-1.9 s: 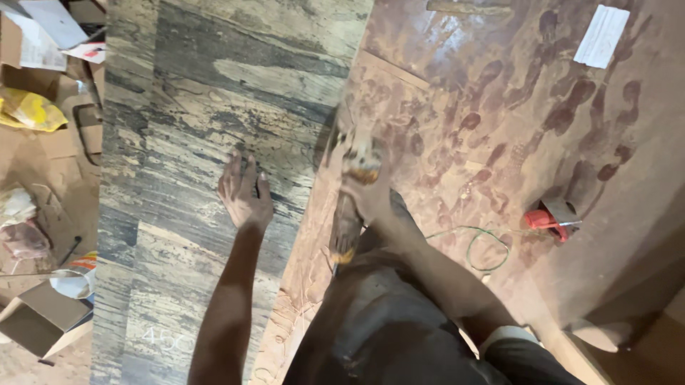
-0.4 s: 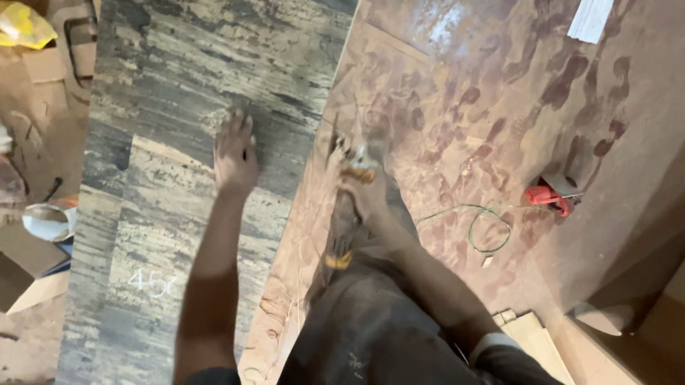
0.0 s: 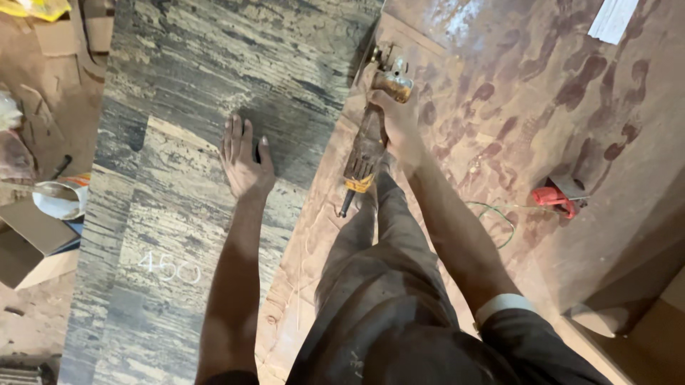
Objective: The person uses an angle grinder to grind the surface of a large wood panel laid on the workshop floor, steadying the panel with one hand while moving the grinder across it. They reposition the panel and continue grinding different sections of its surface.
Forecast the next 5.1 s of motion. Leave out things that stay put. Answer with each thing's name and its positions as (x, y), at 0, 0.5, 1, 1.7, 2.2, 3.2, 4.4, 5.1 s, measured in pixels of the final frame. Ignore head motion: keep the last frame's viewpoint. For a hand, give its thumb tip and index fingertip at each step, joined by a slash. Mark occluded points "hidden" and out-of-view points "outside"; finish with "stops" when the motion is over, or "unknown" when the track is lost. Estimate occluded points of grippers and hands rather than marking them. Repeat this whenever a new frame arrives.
dusty yellow angle grinder: (374, 126) (346, 221) (375, 127) (334, 246) (368, 137) (358, 177) (344, 213) (310, 295)
left hand: (261, 140)/(248, 122) (261, 136)/(248, 116) (242, 199)/(234, 182) (244, 193)/(238, 180) (243, 197)/(235, 183) (244, 198)/(236, 183) (219, 275)/(216, 261) (222, 267)/(222, 257)
right hand: (372, 96)/(379, 84) (338, 202)/(351, 181) (379, 99)/(382, 90) (325, 229)/(350, 194) (366, 106)/(373, 95) (354, 154)/(358, 143) (345, 195)/(349, 185) (302, 281)/(325, 260)

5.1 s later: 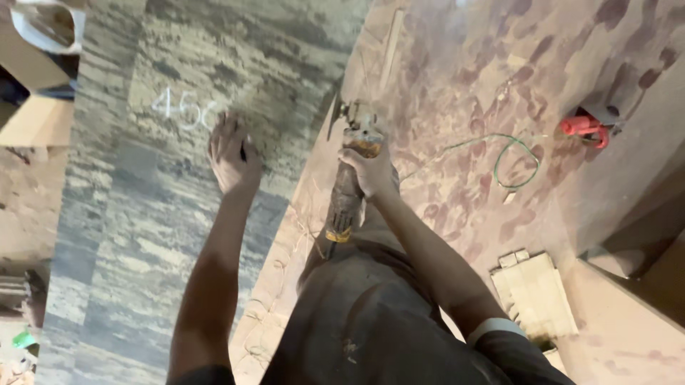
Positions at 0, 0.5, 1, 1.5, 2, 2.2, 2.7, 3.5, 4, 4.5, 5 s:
dusty yellow angle grinder: (351, 174) (367, 147) (360, 138) (324, 243) (372, 108) (365, 105) (333, 222) (329, 207) (316, 269) (335, 176) (303, 269)
left hand: (247, 141)/(247, 129) (232, 189)/(224, 172) (232, 191)/(225, 177) (233, 184)/(225, 168) (232, 190)/(224, 175) (231, 193)/(223, 178) (229, 194)/(222, 181) (225, 191)/(229, 171) (217, 220)/(225, 203) (209, 244)/(203, 228) (209, 238)/(207, 222)
right hand: (344, 155)/(369, 134) (368, 132)/(377, 114) (357, 112)/(371, 96) (321, 231)/(341, 201) (372, 73)/(386, 57) (365, 82)/(390, 70) (326, 206)/(349, 178) (323, 185)/(344, 164) (310, 249)/(322, 231) (333, 153)/(344, 139) (296, 253)/(318, 229)

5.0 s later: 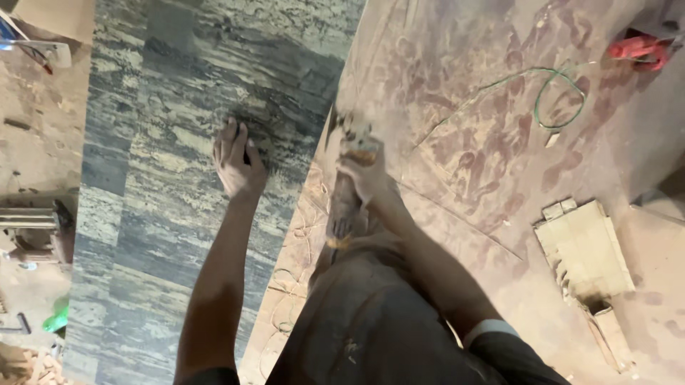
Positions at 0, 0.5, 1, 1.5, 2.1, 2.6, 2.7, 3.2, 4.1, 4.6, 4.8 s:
dusty yellow angle grinder: (349, 182) (371, 130) (358, 146) (335, 238) (368, 110) (328, 224) (319, 255) (339, 236) (318, 264) (342, 182) (334, 194)
left hand: (247, 141)/(243, 124) (244, 179)/(242, 164) (246, 176)/(245, 163) (244, 170)/(244, 158) (243, 203)/(242, 188) (237, 200)/(244, 186) (236, 200)/(244, 183) (227, 238)/(226, 222) stops
right hand: (341, 162)/(363, 137) (374, 104)/(386, 88) (355, 124)/(380, 102) (327, 221)/(347, 194) (368, 83)/(376, 71) (322, 204)/(344, 179) (311, 239)/(335, 212) (335, 214)/(341, 200) (310, 250)/(335, 219) (342, 163)/(363, 146) (329, 173)/(354, 152)

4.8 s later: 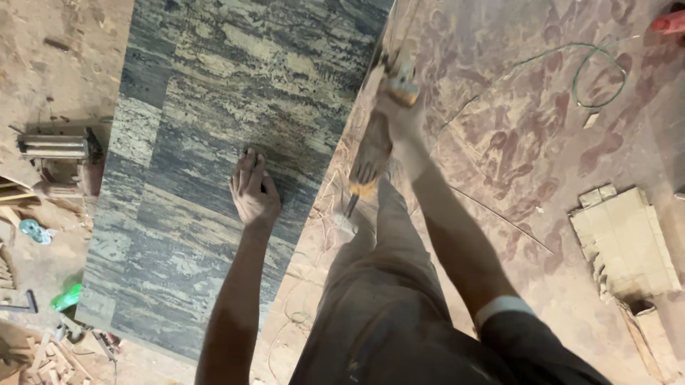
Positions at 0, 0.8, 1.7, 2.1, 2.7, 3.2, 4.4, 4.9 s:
dusty yellow angle grinder: (380, 128) (368, 196) (358, 189) (357, 209) (364, 173) (332, 262) (331, 256) (368, 168)
left hand: (262, 172)/(260, 155) (340, 227)/(326, 205) (372, 234)/(336, 205) (373, 250)/(340, 227) (365, 211)/(345, 185) (353, 292)/(316, 269) (344, 286)/(312, 258) (373, 216)/(345, 181)
right hand: (377, 100)/(404, 82) (367, 174)/(385, 152) (346, 178)/(367, 154) (350, 193)/(360, 180) (355, 160)/(378, 138) (318, 250)/(337, 225) (327, 250)/(351, 219) (364, 151)/(378, 138)

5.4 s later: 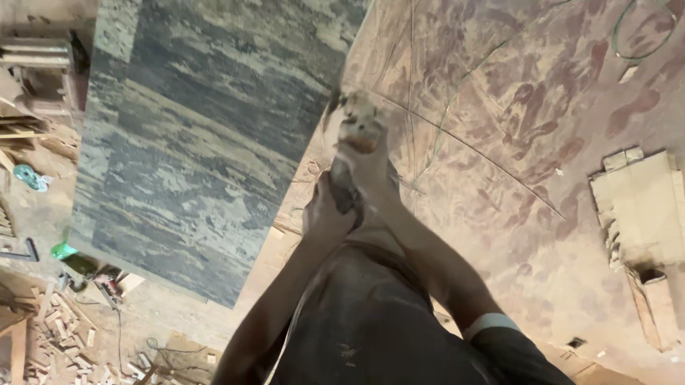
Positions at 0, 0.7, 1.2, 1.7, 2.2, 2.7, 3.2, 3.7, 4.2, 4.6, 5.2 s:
dusty yellow angle grinder: (350, 160) (375, 118) (336, 183) (350, 215) (423, 169) (368, 160) (341, 208) (326, 267) (345, 198) (320, 261) (335, 223)
left hand: (359, 205)/(327, 171) (362, 176)/(350, 130) (343, 232)/(316, 198) (284, 258)/(284, 243) (250, 265)/(266, 253) (231, 207)/(204, 193) (231, 199)/(212, 184) (226, 223)/(216, 205) (222, 230)/(214, 214) (225, 225)/(216, 210) (223, 239)/(217, 224)
right hand: (340, 147)/(366, 123) (371, 96)/(393, 80) (330, 177)/(351, 158) (351, 189)/(351, 183) (431, 140)/(436, 130) (366, 131)/(364, 125) (338, 189)/(352, 172) (317, 249)/(323, 237) (341, 179)/(360, 162) (313, 244)/(330, 227) (332, 203)/(339, 192)

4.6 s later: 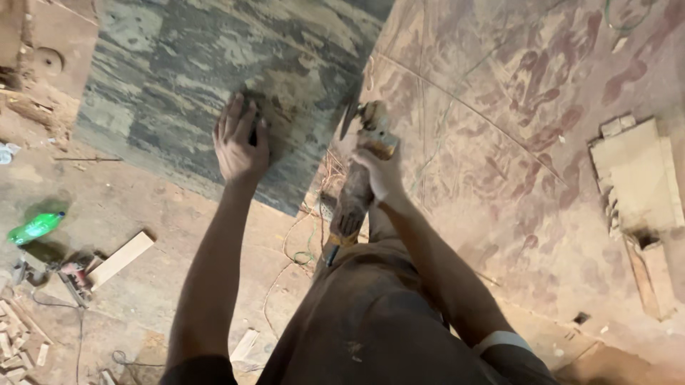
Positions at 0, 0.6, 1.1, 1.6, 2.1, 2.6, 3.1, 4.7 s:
dusty yellow angle grinder: (361, 175) (383, 125) (362, 170) (386, 111) (358, 171) (346, 207) (373, 134) (339, 217)
left hand: (261, 123)/(253, 104) (258, 140)/(253, 119) (256, 143)/(252, 122) (255, 146)/(250, 128) (256, 140)/(252, 123) (257, 136)/(252, 121) (256, 141)/(251, 126) (261, 127)/(257, 113)
right hand: (356, 152)/(371, 138) (383, 98)/(390, 87) (356, 147)/(377, 126) (387, 80)/(399, 67) (353, 150)/(376, 130) (346, 187)/(371, 167) (371, 110)/(381, 99) (334, 198)/(351, 180)

